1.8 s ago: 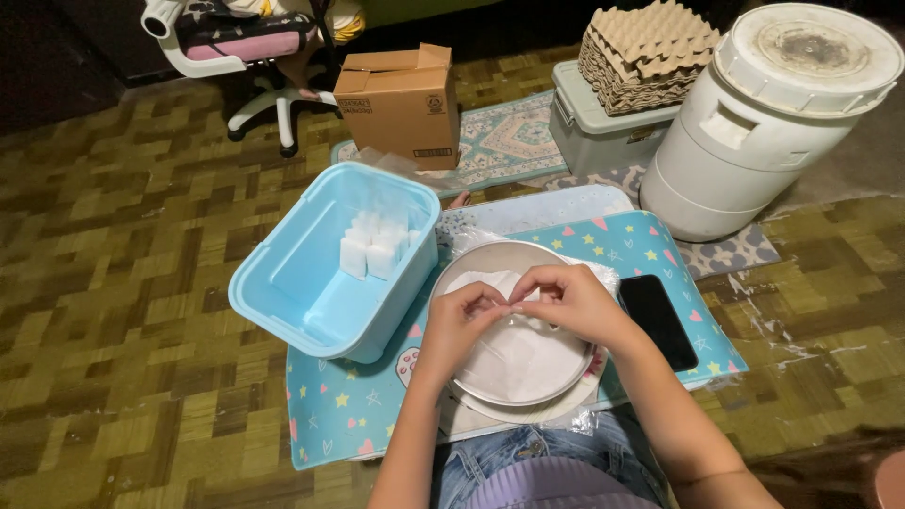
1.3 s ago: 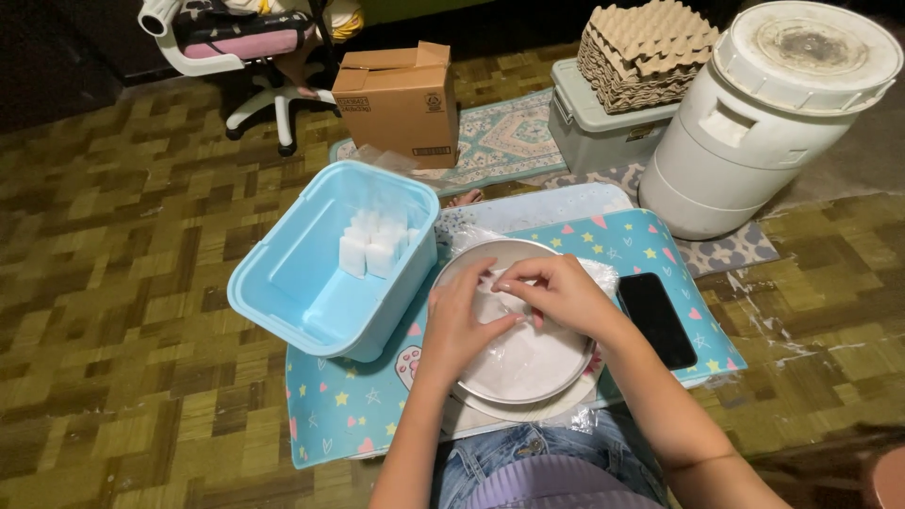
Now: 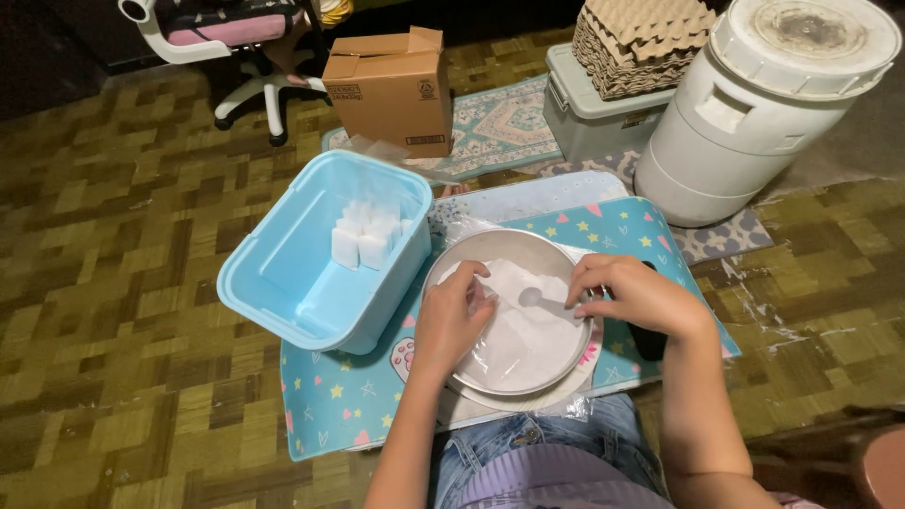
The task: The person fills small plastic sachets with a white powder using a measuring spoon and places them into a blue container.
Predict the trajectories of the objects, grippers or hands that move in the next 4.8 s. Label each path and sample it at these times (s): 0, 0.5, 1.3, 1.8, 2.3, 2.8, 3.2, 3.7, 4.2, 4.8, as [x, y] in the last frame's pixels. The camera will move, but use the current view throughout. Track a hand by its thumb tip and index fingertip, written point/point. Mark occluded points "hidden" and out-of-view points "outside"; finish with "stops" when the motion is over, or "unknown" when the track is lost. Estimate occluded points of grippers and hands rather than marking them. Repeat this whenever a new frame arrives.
white plastic measuring spoon: [549, 303] [542, 295] [527, 293] [561, 286] [570, 272] [556, 251] [497, 292] [509, 265] [531, 296] [567, 273]
right hand: [573, 313]/[568, 307] [563, 301]/[564, 299] [536, 288]/[527, 290] [567, 266]/[562, 276] [592, 239]/[584, 248] [594, 221]/[587, 228] [514, 290]/[507, 290] [524, 263]/[514, 258] [535, 293]/[530, 298] [577, 227]/[573, 245]

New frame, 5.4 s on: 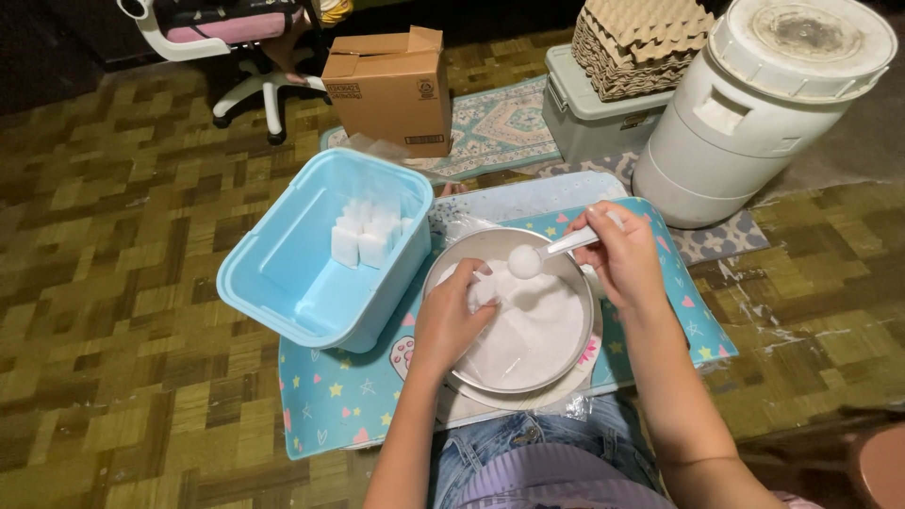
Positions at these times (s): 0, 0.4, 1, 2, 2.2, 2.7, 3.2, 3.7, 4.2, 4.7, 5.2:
white plastic measuring spoon: [554, 249] [497, 285] [505, 278] [566, 271] [568, 262] [515, 275] [539, 232] [523, 291] [566, 280] [571, 266] [569, 260]
right hand: [587, 210]/[578, 225] [520, 285]/[514, 290] [507, 280]/[506, 278] [587, 218]/[576, 244] [594, 208]/[580, 234] [540, 249]/[534, 261] [565, 224]/[558, 232] [517, 294]/[519, 294] [567, 245]/[567, 259] [586, 224]/[585, 241] [597, 211]/[591, 231]

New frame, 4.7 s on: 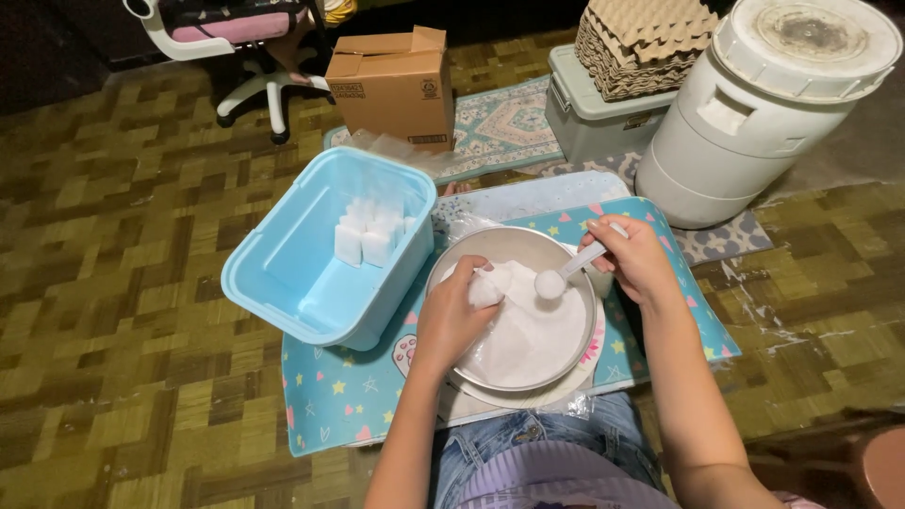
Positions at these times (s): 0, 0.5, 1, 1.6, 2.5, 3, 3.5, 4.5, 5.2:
white plastic measuring spoon: [574, 264] [572, 258] [498, 285] [508, 275] [567, 279] [568, 266] [513, 274] [559, 305] [553, 308]
right hand: [589, 222]/[587, 240] [600, 210]/[594, 230] [515, 282]/[516, 287] [509, 278]/[506, 274] [578, 241]/[573, 256] [590, 226]/[583, 240] [536, 255]/[532, 262] [559, 319]/[567, 319] [489, 277]/[489, 274]

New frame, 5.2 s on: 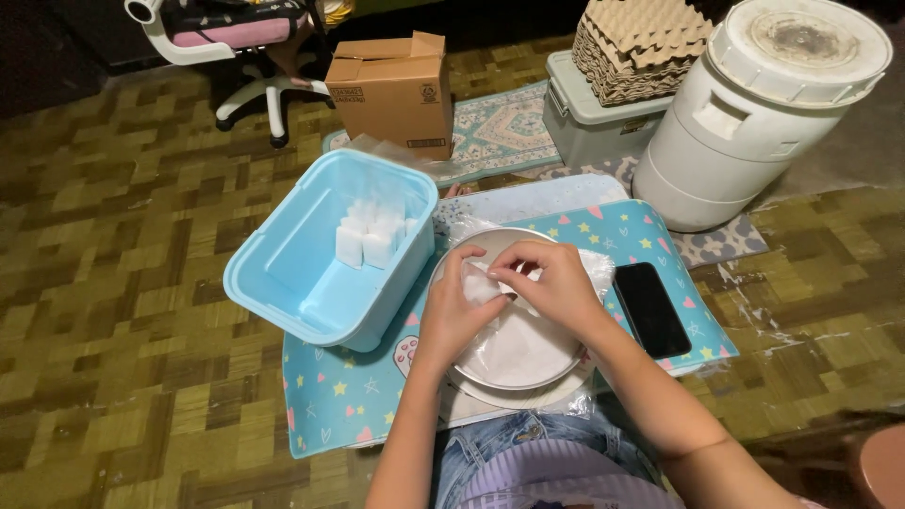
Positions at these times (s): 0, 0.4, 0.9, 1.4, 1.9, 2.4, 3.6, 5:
clear plastic sachet: [482, 288] [493, 267] [513, 237] [516, 251] [506, 257] [506, 256] [503, 262] [431, 173]
left hand: [510, 299]/[481, 250] [517, 315]/[504, 285] [517, 297]/[508, 273] [527, 292]/[518, 264] [520, 296]/[508, 267] [513, 289]/[506, 278] [516, 298]/[507, 278] [495, 267]/[491, 255]
right hand: [492, 275]/[491, 272] [506, 200]/[505, 204] [581, 132]/[565, 90] [506, 240]/[495, 242] [492, 274]/[489, 257] [485, 269]/[482, 261] [493, 272]/[483, 264] [408, 71]/[381, 98]

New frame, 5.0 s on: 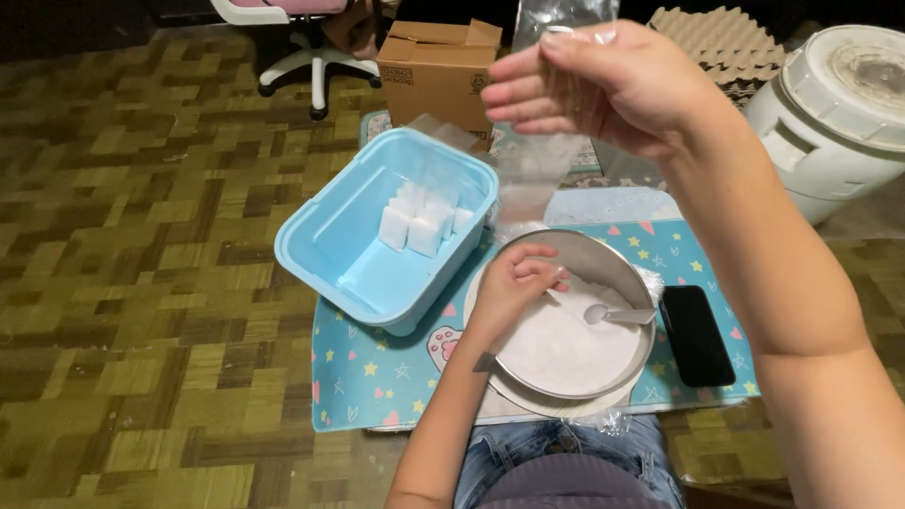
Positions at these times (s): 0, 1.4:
clear plastic sachet: [534, 163] [394, 210]
left hand: [560, 268]/[554, 256] [562, 311]/[555, 317]
right hand: [540, 50]/[494, 76] [390, 137]/[374, 147]

